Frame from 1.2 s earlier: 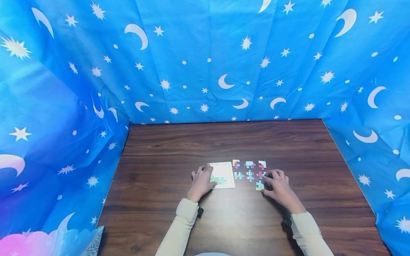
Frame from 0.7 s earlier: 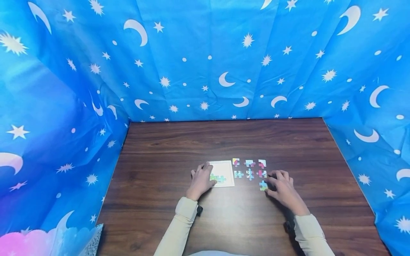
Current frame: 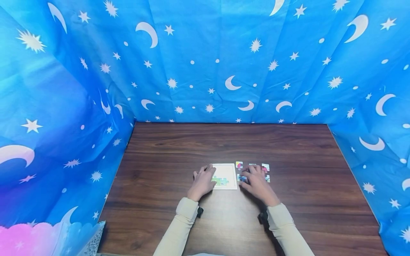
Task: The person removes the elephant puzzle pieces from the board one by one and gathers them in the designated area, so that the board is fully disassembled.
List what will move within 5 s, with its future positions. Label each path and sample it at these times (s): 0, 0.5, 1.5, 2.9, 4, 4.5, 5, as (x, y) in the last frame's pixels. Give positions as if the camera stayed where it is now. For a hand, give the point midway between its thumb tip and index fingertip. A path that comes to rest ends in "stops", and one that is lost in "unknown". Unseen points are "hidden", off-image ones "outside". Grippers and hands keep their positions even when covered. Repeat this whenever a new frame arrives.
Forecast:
light blue and green edge puzzle piece: (224, 182) (224, 182) (234, 182) (253, 190) (256, 190) (256, 190) hidden
green corner puzzle piece: (217, 181) (217, 181) (217, 181) (217, 181) (217, 181) (217, 180) (229, 182)
right hand: (243, 179) (228, 182) (240, 182) (258, 186) (221, 182) (222, 181) (234, 184)

